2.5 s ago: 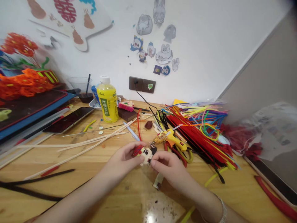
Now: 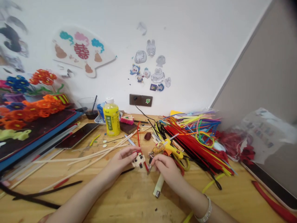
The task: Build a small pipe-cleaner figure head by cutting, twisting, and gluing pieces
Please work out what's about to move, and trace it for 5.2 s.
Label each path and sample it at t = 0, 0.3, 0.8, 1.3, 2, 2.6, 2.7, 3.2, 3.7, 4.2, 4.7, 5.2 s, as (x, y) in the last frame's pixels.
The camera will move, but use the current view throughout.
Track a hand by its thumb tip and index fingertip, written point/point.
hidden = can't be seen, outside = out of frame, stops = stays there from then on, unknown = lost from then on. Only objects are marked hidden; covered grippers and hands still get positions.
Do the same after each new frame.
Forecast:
cream pipe-cleaner figure head: (139, 160) (141, 161) (143, 162) (143, 162) (140, 159) (140, 163) (141, 163) (142, 162) (143, 162) stops
left hand: (140, 152)/(141, 150) (140, 155)/(142, 151) (142, 158)/(143, 153) (142, 157)/(143, 153) (139, 153)/(140, 148) (141, 155)/(142, 153) (141, 156)/(142, 152) (142, 157)/(143, 153) (142, 157)/(143, 154) (146, 163)/(144, 154) stops
right hand: (156, 163)/(152, 166) (146, 170)/(146, 174) (146, 171)/(147, 175) (147, 170)/(148, 174) (152, 160)/(149, 163) (148, 166)/(147, 169) (146, 170)/(145, 172) (147, 170)/(147, 174) (148, 170)/(149, 174) (149, 168)/(150, 172) stops

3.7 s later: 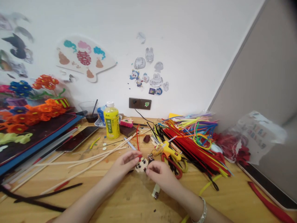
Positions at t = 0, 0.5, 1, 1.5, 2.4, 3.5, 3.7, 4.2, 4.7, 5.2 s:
cream pipe-cleaner figure head: (142, 164) (143, 163) (144, 163) (144, 164) (143, 162) (135, 163) (133, 163) (131, 164) (130, 150) (130, 148)
left hand: (141, 158)/(141, 156) (145, 164)/(143, 156) (146, 165)/(143, 156) (145, 164)/(143, 156) (145, 163)/(143, 155) (138, 155)/(138, 154) (138, 156)/(138, 157) (127, 173)/(137, 156) (128, 155)/(133, 143) (128, 153)/(132, 141)
right hand: (146, 172)/(148, 176) (148, 170)/(149, 174) (149, 169)/(150, 173) (149, 169)/(150, 173) (148, 168)/(150, 173) (154, 161)/(151, 166) (154, 160)/(151, 165) (156, 158)/(153, 162) (154, 161)/(150, 166) (149, 166)/(147, 170)

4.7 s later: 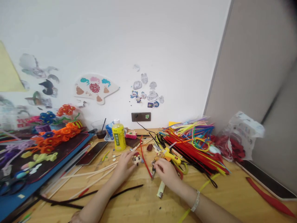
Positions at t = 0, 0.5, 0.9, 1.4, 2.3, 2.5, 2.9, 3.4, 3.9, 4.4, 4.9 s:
cream pipe-cleaner figure head: (136, 159) (136, 157) (134, 156) (133, 155) (134, 157) (135, 157) (138, 167) stops
left hand: (135, 163)/(138, 152) (135, 161)/(137, 150) (132, 160)/(135, 150) (133, 160)/(135, 149) (134, 160)/(136, 150) (134, 161)/(136, 150) (139, 171)/(142, 162) (138, 174)/(140, 160) (142, 173)/(142, 161) (141, 173)/(142, 161) (140, 169)/(142, 161)
right hand: (157, 165)/(155, 171) (153, 171)/(152, 174) (153, 171)/(152, 176) (155, 170)/(151, 171) (156, 171)/(150, 167) (156, 169)/(151, 166) (171, 151)/(167, 147) (178, 146)/(175, 143) (186, 142)/(184, 139) (192, 140)/(190, 137) (191, 152)/(189, 153)

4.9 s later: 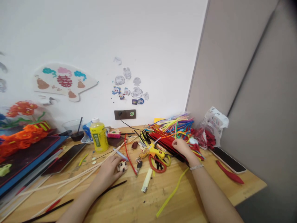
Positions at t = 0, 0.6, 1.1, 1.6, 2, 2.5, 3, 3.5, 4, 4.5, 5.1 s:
cream pipe-cleaner figure head: (123, 166) (120, 160) (119, 159) (118, 160) (115, 157) (115, 157) (116, 158) (116, 157) (116, 157) (117, 157) (118, 165)
left hand: (124, 169)/(125, 161) (119, 165)/(122, 154) (119, 165)/(121, 153) (120, 164)/(121, 153) (117, 160)/(117, 150) (117, 160)/(117, 150) (117, 161)/(118, 150) (118, 161)/(119, 150) (117, 161)/(118, 149) (118, 162)/(118, 149) (117, 169)/(120, 159)
right hand: (174, 146)/(172, 147) (173, 146)/(172, 148) (175, 142)/(175, 143) (184, 139)/(183, 141) (184, 136)/(183, 136) (181, 132)/(180, 131) (172, 134)/(171, 133) (166, 138)/(165, 138) (163, 141)/(161, 140) (161, 140)/(160, 142) (156, 145)/(155, 146)

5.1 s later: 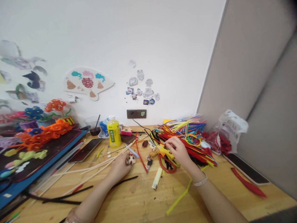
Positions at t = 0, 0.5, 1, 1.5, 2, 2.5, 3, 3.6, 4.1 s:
left hand: (129, 163)/(132, 155) (128, 152)/(126, 146) (141, 169)/(143, 162) (141, 168)/(143, 165) (143, 168)/(143, 169) (144, 170)/(145, 168) (144, 171)/(145, 171) stops
right hand: (167, 145)/(166, 145) (176, 140)/(174, 138) (150, 166)/(148, 167) (151, 166)/(149, 168) (151, 165)/(152, 168) (153, 164)/(154, 170) (151, 171)/(149, 174) (150, 174)/(149, 177) (148, 174)/(149, 177)

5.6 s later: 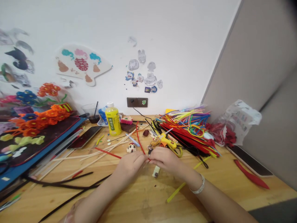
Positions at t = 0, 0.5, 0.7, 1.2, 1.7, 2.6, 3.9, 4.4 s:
red pipe cleaner: (119, 157) (120, 158) (118, 158) (119, 161) (120, 161) (119, 165) (118, 169) (117, 170)
left hand: (147, 161)/(146, 163) (146, 161)/(147, 163) (147, 162)/(147, 162) (146, 162)/(148, 165) (147, 161)/(148, 164) (149, 162)/(149, 171) (148, 161)/(150, 166) (148, 159)/(148, 165)
right hand: (150, 162)/(149, 164) (149, 161)/(149, 164) (150, 160)/(150, 164) (150, 161)/(151, 166) (150, 160)/(151, 165) (152, 163)/(154, 165) (151, 158)/(152, 163) (150, 156)/(152, 163)

